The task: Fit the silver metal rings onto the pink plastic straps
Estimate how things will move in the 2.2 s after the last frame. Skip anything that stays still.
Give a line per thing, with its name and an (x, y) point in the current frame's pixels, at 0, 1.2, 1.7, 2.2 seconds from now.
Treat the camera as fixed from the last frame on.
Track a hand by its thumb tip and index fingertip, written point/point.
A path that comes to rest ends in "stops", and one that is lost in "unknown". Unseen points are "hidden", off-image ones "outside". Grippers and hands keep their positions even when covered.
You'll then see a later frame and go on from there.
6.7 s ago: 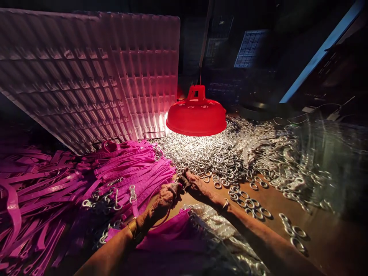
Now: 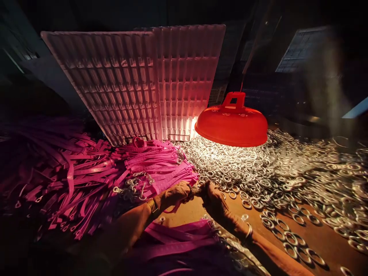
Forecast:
silver metal ring: hidden (218, 175) (211, 180) (204, 184)
right hand: (206, 197)/(203, 193) (215, 175)/(216, 175) unknown

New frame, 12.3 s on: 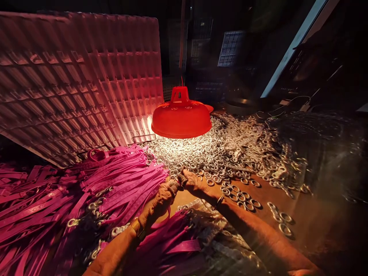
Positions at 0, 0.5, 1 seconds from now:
pink strap with metal clasp: (167, 213) (144, 240) (127, 264)
silver metal ring: (181, 179) (183, 204) (197, 256)
left hand: (180, 186)/(175, 192) (182, 203)/(178, 211) (196, 263)/outside
right hand: (181, 178)/(183, 181) (181, 220)/(179, 206) outside/(192, 272)

